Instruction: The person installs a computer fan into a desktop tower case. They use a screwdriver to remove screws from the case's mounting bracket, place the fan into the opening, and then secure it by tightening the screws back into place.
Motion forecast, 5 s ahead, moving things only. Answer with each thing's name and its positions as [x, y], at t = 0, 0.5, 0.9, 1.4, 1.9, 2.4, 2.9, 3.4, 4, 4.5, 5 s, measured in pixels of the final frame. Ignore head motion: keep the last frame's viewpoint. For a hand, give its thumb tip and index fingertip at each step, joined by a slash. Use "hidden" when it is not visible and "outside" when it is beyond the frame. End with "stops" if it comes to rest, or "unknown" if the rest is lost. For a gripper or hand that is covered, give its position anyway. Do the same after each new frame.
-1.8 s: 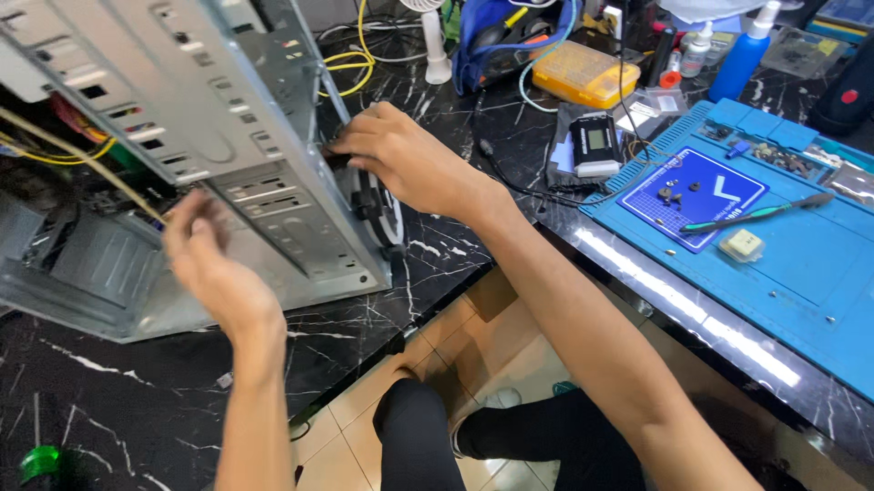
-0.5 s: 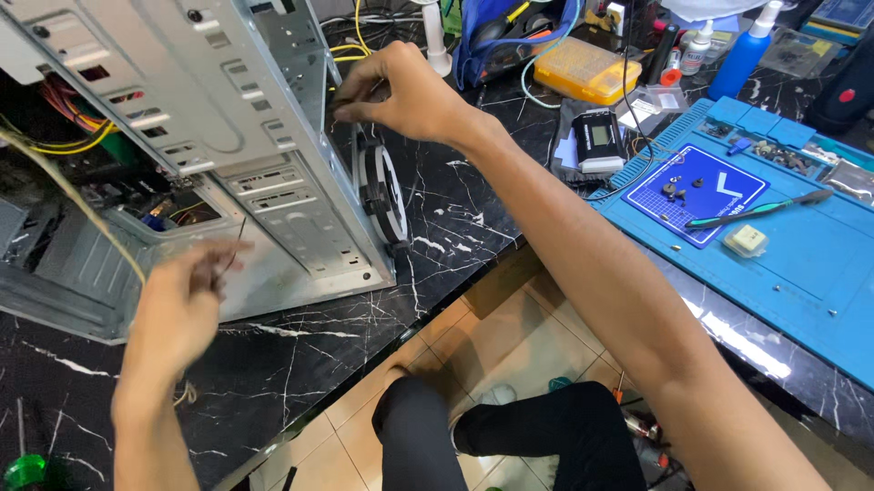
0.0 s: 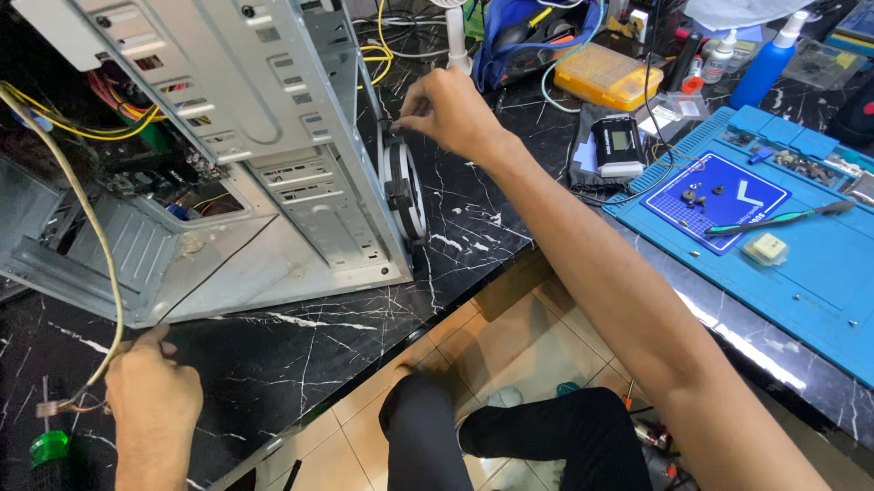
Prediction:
open grey metal computer tower case: [218, 143] [218, 143] [218, 143] [218, 143] [218, 143] [218, 143] [218, 143] [218, 143] [218, 143] [203, 156] [199, 172]
thin black fan cable: [218, 267] [208, 260] [197, 209] [261, 194] [377, 161] [374, 162] [370, 160] [370, 161] hidden hidden [220, 193]
left hand: [169, 377]/[170, 329] [173, 363]/[155, 329] [271, 262]/[236, 262] [313, 179]/[310, 169] [304, 148]/[353, 154] [285, 140]/[352, 150] [295, 132]/[366, 144] [299, 137]/[356, 140] [320, 163]/[337, 166] [226, 215]/[283, 176] [252, 223]/[252, 195]
right hand: [386, 128]/[396, 126] [389, 91]/[380, 92] [365, 76]/[360, 71] [362, 88]/[340, 112] [359, 77]/[337, 106] [345, 85]/[324, 112] [330, 104]/[329, 126] [330, 111]/[328, 136] [325, 108]/[330, 125] [350, 98]/[339, 116] [360, 112]/[366, 156]

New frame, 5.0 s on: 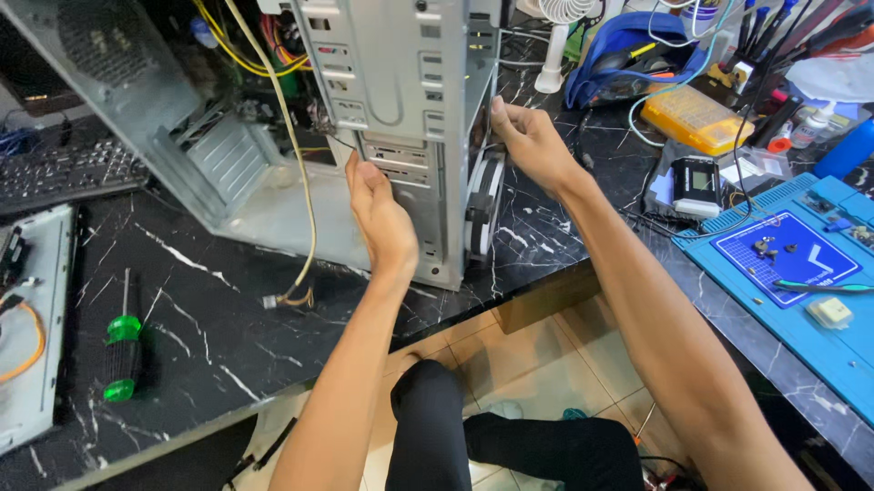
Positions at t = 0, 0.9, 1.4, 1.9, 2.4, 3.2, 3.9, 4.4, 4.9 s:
open grey metal computer tower case: [307, 123] [345, 120] [349, 119] [348, 130] stops
thin black fan cable: [341, 142] [437, 170] [455, 162] [455, 162] [459, 165] [453, 164] [505, 161] [506, 188] [513, 176]
left hand: [363, 175]/[364, 151] [356, 154]/[371, 144] [362, 111]/[414, 140] [329, 95]/[381, 132] [349, 102]/[413, 133] [337, 130]/[410, 151] [296, 192]/[272, 175] [490, 225]/[502, 175] [487, 212]/[474, 188]
right hand: [486, 97]/[475, 140] [539, 105]/[453, 168] [519, 59]/[436, 163] [512, 58]/[461, 171] [504, 74]/[437, 183] [491, 92]/[459, 180] [499, 140]/[516, 151] [517, 152]/[529, 172] [540, 144]/[522, 162]

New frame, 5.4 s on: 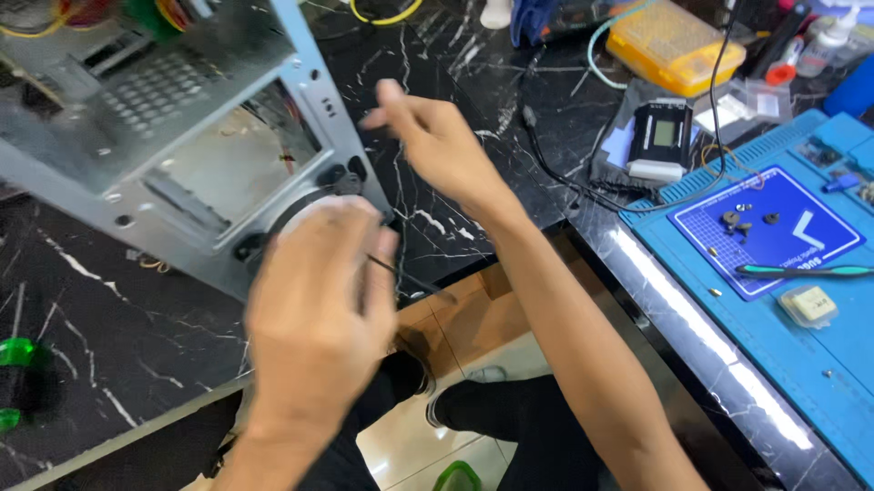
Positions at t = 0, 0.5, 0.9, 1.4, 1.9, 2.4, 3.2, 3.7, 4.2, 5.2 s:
black case fan with white ring: [303, 218] [303, 218] [303, 218] [342, 223] [339, 239] [320, 252] [324, 245] [344, 228] [347, 214] [346, 216]
thin black fan cable: [407, 277] [409, 316] [403, 321] [509, 372] [404, 304] [393, 349] [393, 338] [450, 357] [435, 216] [406, 161]
left hand: [381, 240]/[374, 220] [476, 384]/[471, 364] [437, 408]/[479, 368] [352, 224]/[293, 148] [360, 212]/[306, 165] [366, 172]/[343, 177] [369, 170]/[364, 166] [345, 202]/[325, 152] [323, 233]/[309, 162] [319, 235]/[307, 164]
right hand: [385, 91]/[359, 135] [303, 195]/[293, 206] [356, 178]/[369, 184] [381, 186]/[372, 174] [366, 187]/[375, 181] [361, 195]/[352, 181] [351, 173]/[351, 179] [340, 136]/[331, 134] [326, 76]/[333, 85] [355, 132]/[374, 123]

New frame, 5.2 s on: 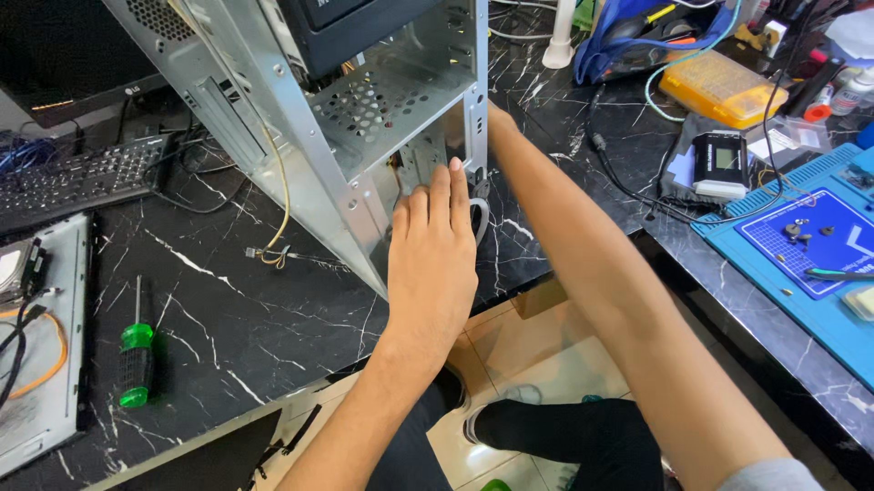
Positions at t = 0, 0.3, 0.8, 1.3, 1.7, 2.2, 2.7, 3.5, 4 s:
open grey metal computer tower case: [335, 120] [335, 120] [335, 120] [342, 132] [341, 133] [342, 132] [343, 139] stops
black case fan with white ring: [478, 215] [447, 240] stops
thin black fan cable: [500, 176] [495, 158] hidden hidden hidden hidden hidden hidden hidden
left hand: [452, 231]/[454, 170] [462, 249]/[460, 211] [412, 290]/[335, 234] [426, 289]/[375, 263] [425, 290]/[376, 271] [426, 291]/[381, 272] [428, 291]/[388, 282] [542, 312]/[490, 269] [558, 305]/[493, 262]
right hand: [440, 152]/[456, 145] [449, 144]/[449, 136] [455, 186]/[450, 173] [440, 165]/[436, 157] [437, 168]/[432, 160] [445, 191]/[442, 178] [458, 139]/[449, 134] [427, 155]/[411, 156] [448, 96]/[459, 114]

